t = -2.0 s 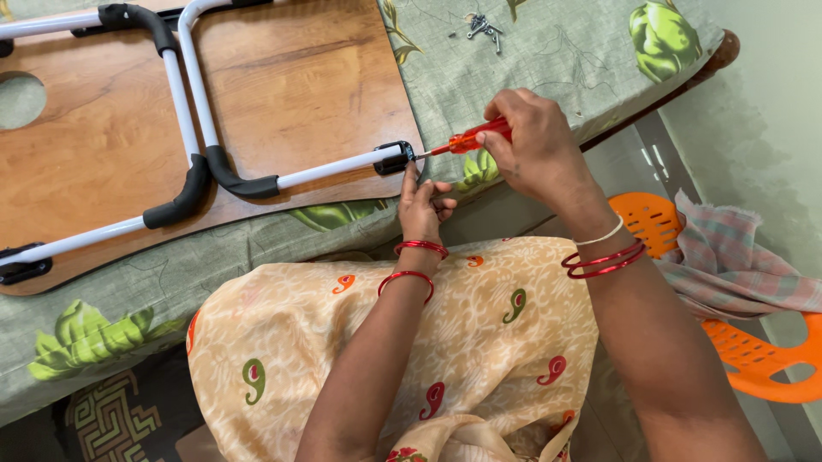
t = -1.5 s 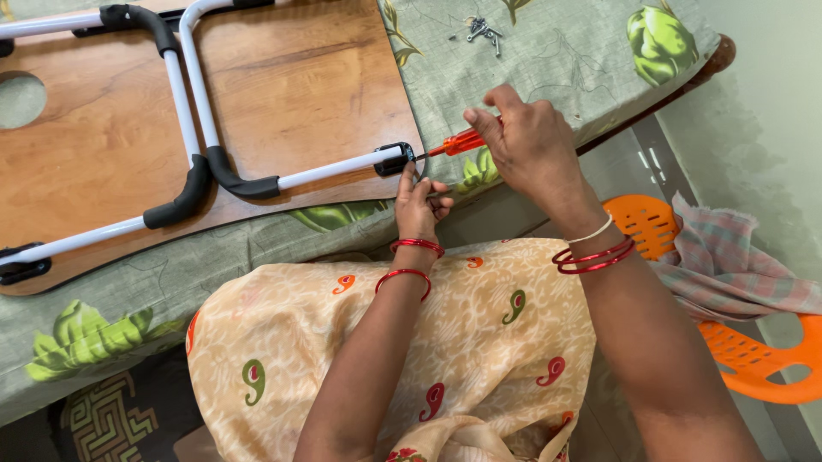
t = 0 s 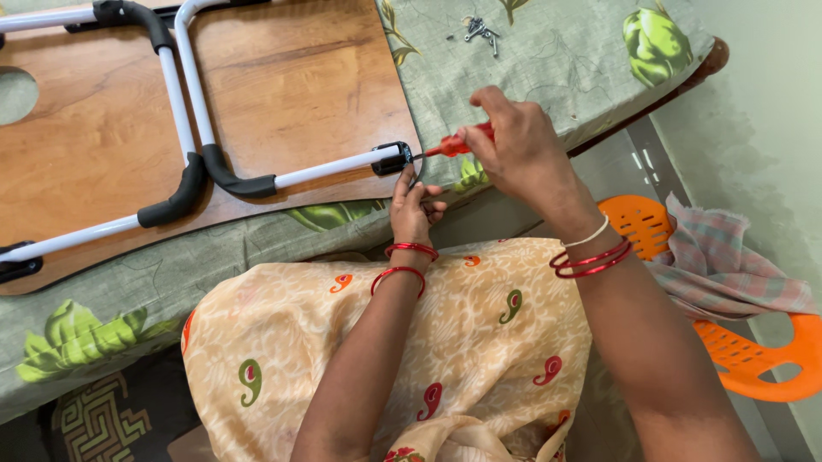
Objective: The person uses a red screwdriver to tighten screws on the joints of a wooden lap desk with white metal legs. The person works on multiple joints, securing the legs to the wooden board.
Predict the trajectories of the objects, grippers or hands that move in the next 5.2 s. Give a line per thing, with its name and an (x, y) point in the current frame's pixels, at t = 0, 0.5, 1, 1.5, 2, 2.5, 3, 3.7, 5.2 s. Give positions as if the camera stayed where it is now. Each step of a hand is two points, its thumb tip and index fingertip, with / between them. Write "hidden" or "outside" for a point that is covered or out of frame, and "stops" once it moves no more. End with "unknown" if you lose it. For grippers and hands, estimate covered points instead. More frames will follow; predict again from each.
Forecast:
red screwdriver: (457, 144) (458, 146) (477, 142) (520, 125) (531, 121) (566, 112) (490, 105) (299, 141) (306, 141)
white U-shaped metal leg: (198, 95) (198, 95) (198, 95) (198, 95) (198, 95) (198, 95) (198, 95) (198, 95) (289, 9)
left hand: (419, 184)/(411, 165) (421, 184)/(415, 169) (402, 166)/(408, 148) (409, 160)/(406, 164) (433, 139)/(427, 131) (480, 67)/(468, 79) (396, 93)/(391, 79) (301, 125)/(320, 148) (298, 117)/(319, 145)
right hand: (463, 130)/(475, 103) (483, 148)/(475, 136) (495, 137)/(495, 124) (545, 121)/(552, 113) (566, 124)/(572, 115) (602, 138)/(596, 142) (522, 130)/(516, 129) (334, 169)/(331, 157) (383, 155)/(400, 141)

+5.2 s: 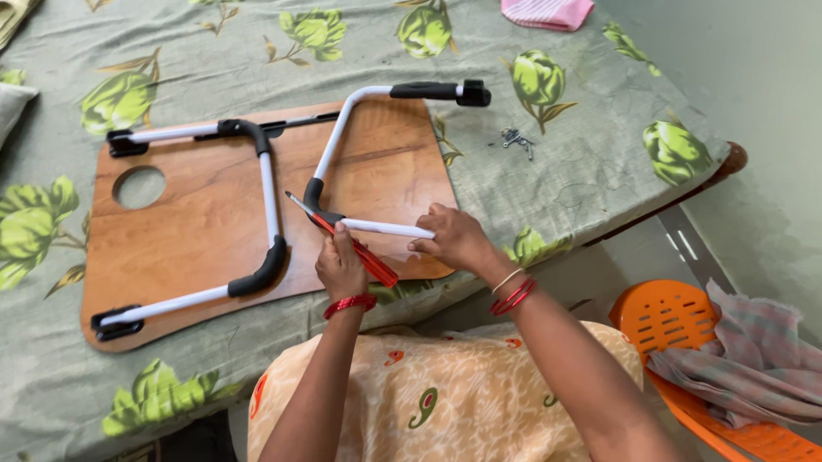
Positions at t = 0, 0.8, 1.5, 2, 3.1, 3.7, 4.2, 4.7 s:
red screwdriver: (344, 241) (399, 203) (443, 193) (442, 190) (356, 234) (409, 155) (325, 196) (250, 258)
wooden lap desk: (267, 212) (267, 212) (267, 212) (267, 212) (253, 225) (285, 175) (256, 149) (218, 176)
white U-shaped metal leg: (334, 141) (402, 90) (473, 72) (480, 53) (386, 125) stops
left hand: (339, 223)/(355, 243) (388, 190)/(407, 199) (440, 178)/(454, 191) (442, 176)/(455, 192) (255, 304)/(238, 289) (343, 233)/(335, 232) (278, 237)/(279, 228) (230, 313)/(231, 304)
right hand: (410, 250)/(424, 237) (442, 217)/(455, 210) (507, 195)/(524, 190) (513, 173)/(527, 158) (352, 247)/(353, 249) (408, 174)/(408, 173) (352, 195)/(352, 195) (278, 234)/(291, 227)

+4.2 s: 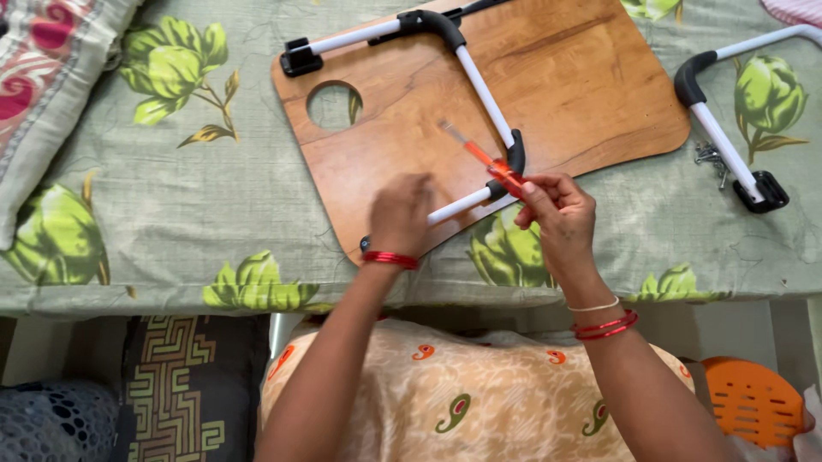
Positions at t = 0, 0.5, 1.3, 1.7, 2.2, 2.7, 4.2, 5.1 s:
red screwdriver: (498, 171) (424, 214) (471, 295) (466, 294) (464, 288) (463, 286) (450, 280) (441, 279)
wooden lap desk: (478, 98) (441, 117) (444, 146) (456, 151) (453, 169) stops
left hand: (427, 188)/(428, 177) (345, 237)/(347, 227) (394, 245)/(384, 224) (401, 244)/(393, 218) (402, 242)/(394, 217) (404, 240)/(393, 216) (459, 263)/(465, 285) (452, 267)/(458, 281)
right hand: (530, 184)/(526, 182) (471, 206)/(482, 202) (486, 305)/(476, 309) (476, 304)/(464, 305) (474, 299)/(464, 300) (469, 301)/(462, 301) (465, 296)/(465, 290) (451, 311)/(450, 313)

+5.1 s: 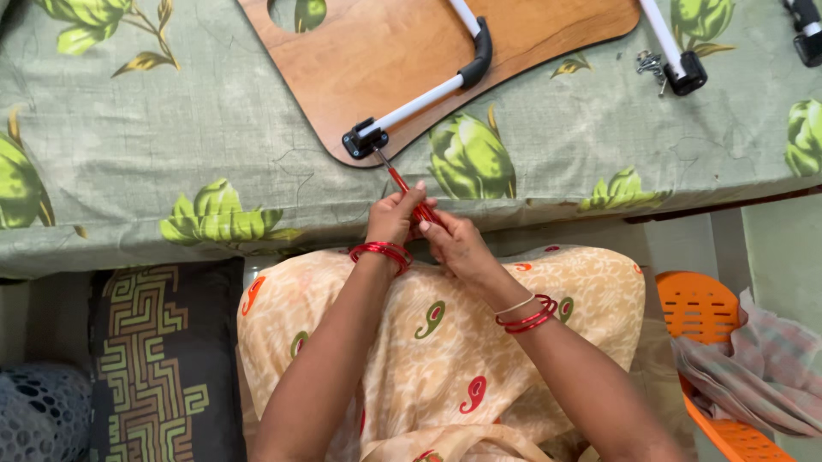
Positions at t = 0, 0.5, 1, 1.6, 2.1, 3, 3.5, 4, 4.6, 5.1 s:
red screwdriver: (411, 196) (416, 197) (413, 196) (407, 198) (405, 195) (405, 197) (404, 194) (369, 176) (381, 176) (385, 173)
left hand: (421, 183)/(427, 199) (417, 184)/(424, 204) (415, 185)/(424, 206) (411, 187)/(418, 206) (416, 186)/(421, 208) (413, 189)/(417, 211) (406, 185)/(412, 201) (371, 166)/(382, 186) (386, 171)/(396, 185) (393, 173)/(389, 198)
right hand: (422, 224)/(421, 230) (438, 209)/(424, 215) (426, 227)/(424, 240) (430, 219)/(424, 211) (427, 233)/(427, 236) (426, 240)/(430, 235) (413, 235)/(432, 217) (383, 219)/(380, 210) (419, 207)/(398, 223) (393, 219)/(409, 207)

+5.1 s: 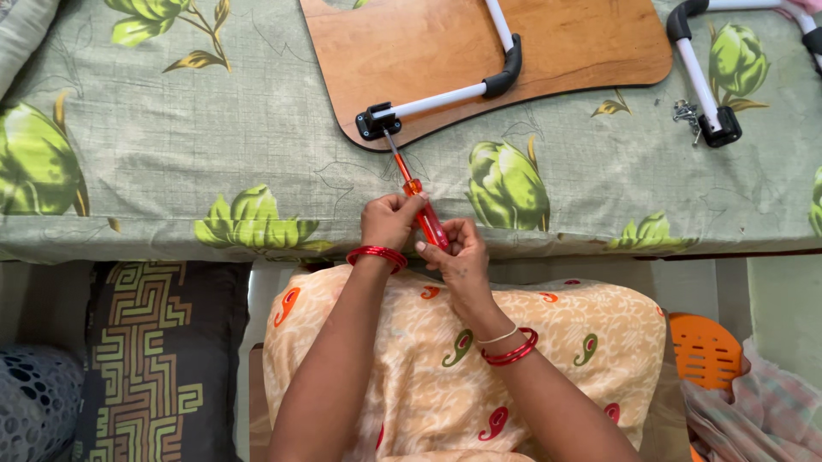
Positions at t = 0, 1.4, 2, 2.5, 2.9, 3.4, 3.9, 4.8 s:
right hand: (421, 241)/(438, 230) (421, 249)/(427, 234) (426, 242)/(432, 238) (453, 231)/(424, 240) (433, 245)/(445, 232) (453, 230)/(433, 236) (431, 244)/(441, 237) (449, 232)/(442, 231)

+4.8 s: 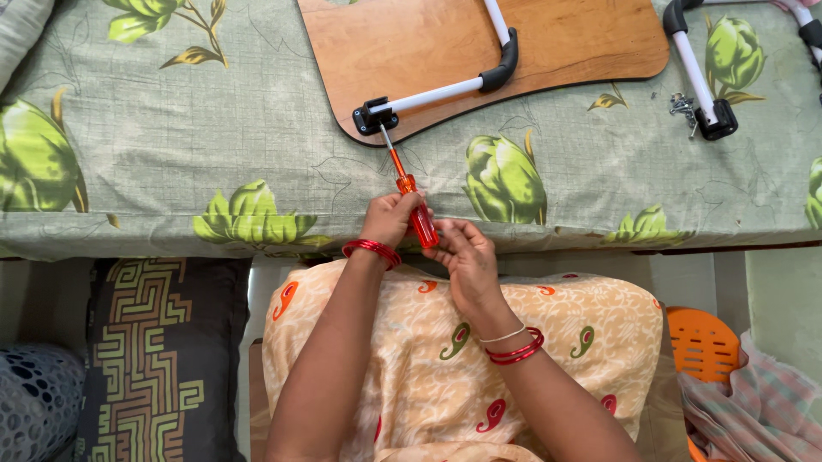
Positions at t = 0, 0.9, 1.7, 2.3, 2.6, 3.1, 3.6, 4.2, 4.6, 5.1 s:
red screwdriver: (408, 187) (414, 187) (415, 190) (460, 206) (477, 211) (473, 214) (477, 213) (473, 218) (469, 219) (464, 224)
wooden lap desk: (478, 41) (478, 41) (461, 44) (476, 55) (479, 61) (480, 68) stops
left hand: (421, 190)/(424, 205) (417, 190)/(425, 204) (366, 148)/(354, 104) (399, 160)/(399, 132) (417, 175)/(410, 145) stops
right hand: (449, 224)/(442, 223) (454, 223)/(429, 230) (447, 225)/(440, 222) (507, 218)/(487, 228) (513, 229)/(510, 230) (521, 229)/(495, 234) (522, 228)/(500, 234) (513, 234)/(499, 234) (510, 238)/(494, 239) (498, 244)/(485, 240)

